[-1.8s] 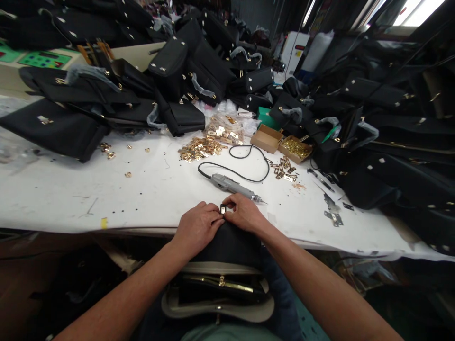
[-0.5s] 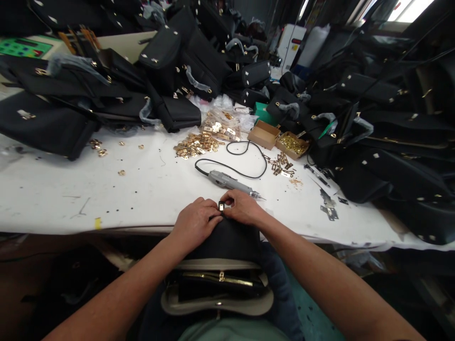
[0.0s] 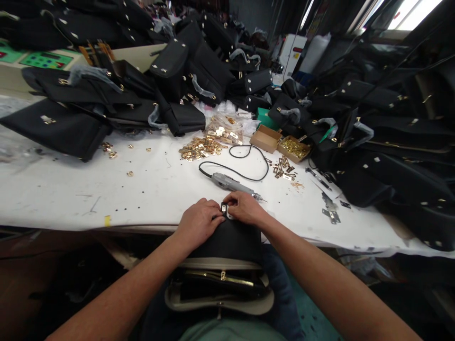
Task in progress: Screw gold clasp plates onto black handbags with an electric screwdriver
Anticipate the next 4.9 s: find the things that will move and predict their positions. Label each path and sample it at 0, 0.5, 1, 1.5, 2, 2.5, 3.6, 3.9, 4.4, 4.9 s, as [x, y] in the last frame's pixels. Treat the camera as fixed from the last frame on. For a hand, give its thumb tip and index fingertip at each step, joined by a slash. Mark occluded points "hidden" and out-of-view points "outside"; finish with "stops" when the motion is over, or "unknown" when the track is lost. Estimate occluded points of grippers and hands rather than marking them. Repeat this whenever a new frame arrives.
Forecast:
black handbag with beige-lined flap: [222, 260] [221, 260] [221, 258] [220, 259] [230, 235] [231, 229] [218, 257] stops
gold clasp plate: hidden hidden hidden hidden hidden [280, 169] [221, 206] [223, 205] [223, 208] [223, 210]
right hand: [228, 209]/[223, 206] [226, 212]/[224, 205] [226, 209]/[223, 204] [231, 199]/[226, 198] [237, 191]/[234, 188] [277, 172]/[281, 172] [222, 210]/[218, 210] [226, 203]/[223, 199] [224, 202]/[220, 201] [223, 203]/[220, 202]

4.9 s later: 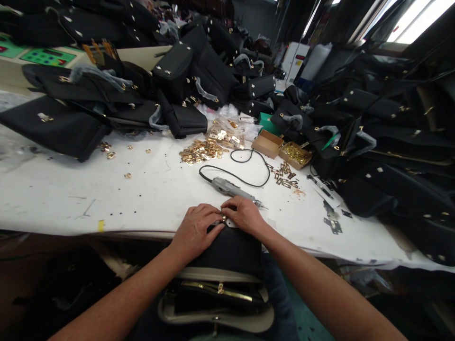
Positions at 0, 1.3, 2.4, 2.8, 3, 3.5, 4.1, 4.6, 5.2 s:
black handbag with beige-lined flap: [219, 268] [219, 269] [230, 245] [230, 243] [230, 243] [231, 243] [231, 244] [221, 267] [219, 270]
gray electric screwdriver: [235, 191] [235, 191] [301, 175] [337, 175] [336, 174] [334, 172] [336, 172] [290, 181] [252, 188]
right hand: [223, 210]/[220, 208] [227, 208]/[224, 210] [300, 173]/[292, 174] [325, 167]/[325, 172] [322, 167]/[323, 173] [321, 164]/[321, 169] [324, 163]/[323, 170] [284, 168]/[282, 174] [240, 181]/[239, 185]

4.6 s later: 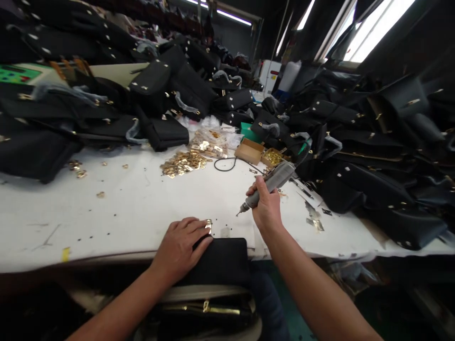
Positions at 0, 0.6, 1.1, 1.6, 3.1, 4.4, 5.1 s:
gray electric screwdriver: [267, 187] [232, 197] [231, 197] [229, 196] [224, 192] [224, 192] [225, 196]
right hand: [260, 176]/[260, 180] [219, 191]/[220, 195] [217, 191]/[219, 196] [215, 193]/[217, 197] [208, 189]/[212, 193] [206, 192]/[211, 203] [209, 194]/[212, 205]

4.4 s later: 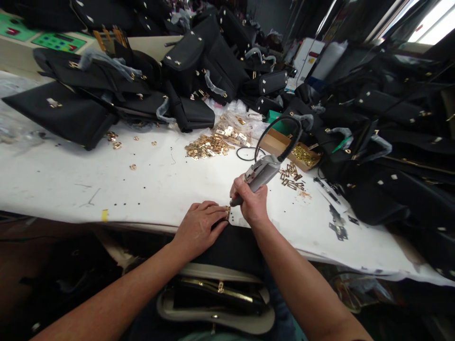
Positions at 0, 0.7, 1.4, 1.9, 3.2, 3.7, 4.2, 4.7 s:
gray electric screwdriver: [254, 181] [255, 185] [259, 186] [259, 186] [246, 187] [234, 187] [256, 188] [268, 188]
right hand: [236, 178]/[237, 190] [239, 180]/[238, 192] [242, 181]/[241, 192] [242, 181]/[241, 193] [224, 187]/[231, 201] [214, 194]/[223, 201] [242, 183]/[240, 196] [253, 181]/[249, 194]

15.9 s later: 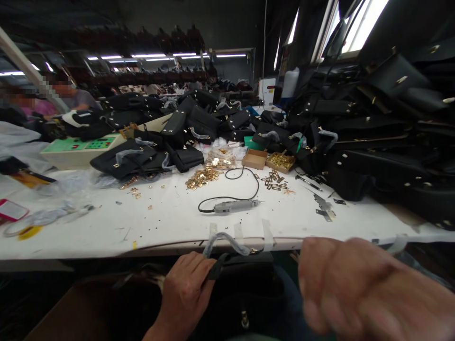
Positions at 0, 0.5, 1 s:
black handbag with wrapped handle: [235, 294] [239, 283] [231, 278]
left hand: [214, 269]/[220, 270] [217, 263]/[224, 262] [211, 253]/[211, 258]

